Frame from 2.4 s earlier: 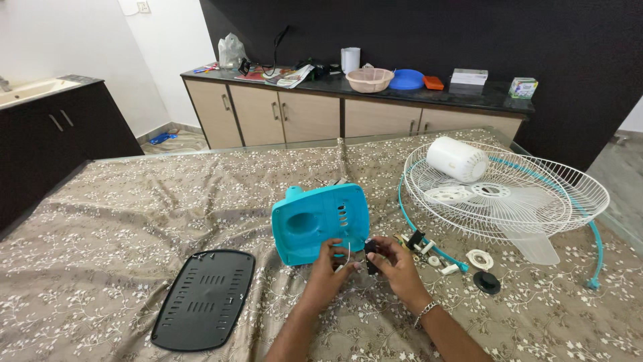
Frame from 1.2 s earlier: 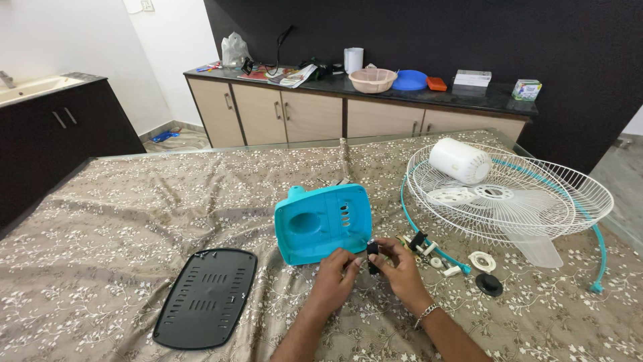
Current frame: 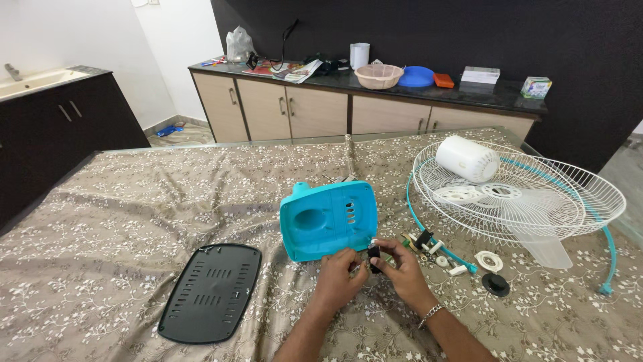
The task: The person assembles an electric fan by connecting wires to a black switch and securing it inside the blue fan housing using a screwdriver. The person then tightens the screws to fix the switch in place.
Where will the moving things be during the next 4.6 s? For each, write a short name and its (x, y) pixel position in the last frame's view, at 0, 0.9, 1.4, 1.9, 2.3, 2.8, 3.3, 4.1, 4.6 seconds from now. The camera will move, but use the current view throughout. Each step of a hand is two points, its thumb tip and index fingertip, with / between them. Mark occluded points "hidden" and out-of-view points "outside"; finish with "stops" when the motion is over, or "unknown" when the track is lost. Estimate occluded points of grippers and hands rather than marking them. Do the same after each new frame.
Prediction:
left hand: (364, 267)/(357, 267) (371, 270)/(363, 255) (365, 263)/(361, 258) (365, 267)/(359, 264) (366, 267)/(359, 264) (365, 264)/(359, 263) (368, 266)/(361, 262) (367, 267)/(363, 248) (368, 267)/(366, 255)

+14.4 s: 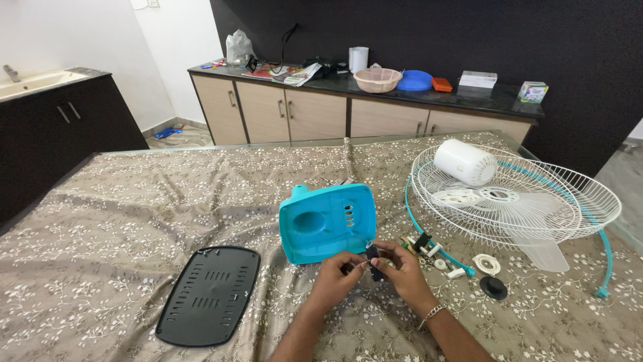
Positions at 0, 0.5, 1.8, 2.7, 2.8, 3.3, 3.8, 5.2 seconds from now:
white capacitor with wires: hidden hidden (353, 288) (339, 262) (338, 260) (337, 257) (338, 270) (340, 273)
left hand: (364, 266)/(364, 264) (365, 267)/(363, 264) (366, 265)/(366, 265) (341, 273)/(343, 256) (341, 268)/(342, 253) (338, 265)/(339, 253) (343, 281)/(346, 257) (335, 252)/(325, 245)

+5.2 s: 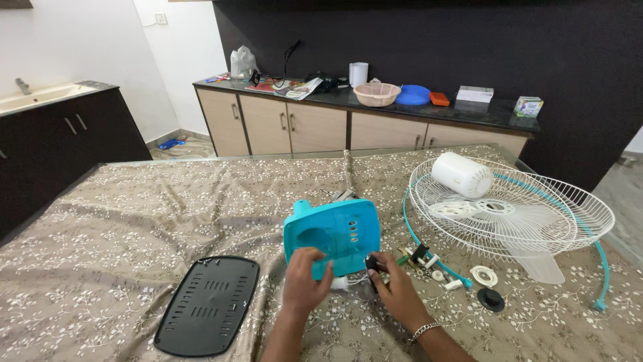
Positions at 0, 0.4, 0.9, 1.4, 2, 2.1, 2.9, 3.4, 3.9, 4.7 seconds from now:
black switch: (373, 269) (371, 271) (368, 264) (359, 238) (358, 234) (358, 232) (354, 230) (357, 235) stops
white capacitor with wires: (340, 284) (336, 285) (333, 267) (326, 251) stops
left hand: (334, 262)/(325, 255) (347, 302)/(347, 277) (346, 275)/(340, 256) (335, 257)/(327, 240) (329, 252)/(326, 238) (327, 252)/(326, 238) (324, 251)/(323, 238) (322, 252)/(321, 240) (329, 262)/(338, 248) (333, 261)/(338, 252)
right hand: (371, 271)/(373, 253) (369, 275)/(371, 255) (369, 267)/(372, 251) (361, 237)/(368, 225) (358, 233)/(365, 221) (359, 234)/(365, 221) (356, 232)/(368, 219) (374, 236)/(381, 230) (382, 248)/(387, 235) (381, 254)/(388, 244)

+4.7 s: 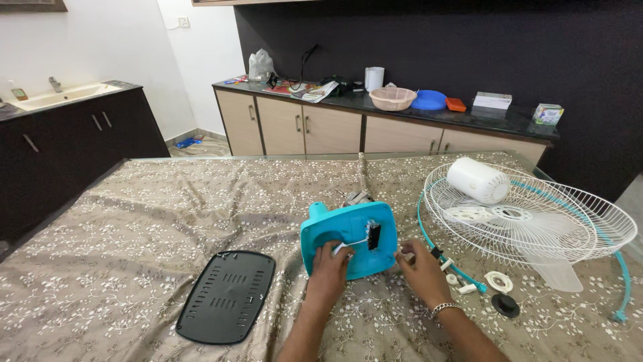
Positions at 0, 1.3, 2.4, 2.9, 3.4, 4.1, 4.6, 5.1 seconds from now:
black switch: (373, 235) (373, 235) (379, 245) (382, 261) stops
white capacitor with wires: (340, 248) (341, 252) (349, 269) (346, 283) stops
left hand: (346, 260)/(352, 252) (345, 257)/(336, 243) (356, 274)/(348, 255) (336, 297)/(331, 289) (257, 303)/(258, 294) (247, 296)/(247, 294) (248, 295)/(247, 291) (255, 304)/(254, 300)
right hand: (395, 255)/(402, 245) (381, 281)/(382, 273) (376, 248)/(387, 240) (378, 267)/(391, 260) (365, 264)/(376, 264) (368, 267)/(377, 269) (374, 271)/(381, 268) (369, 278)/(376, 274)

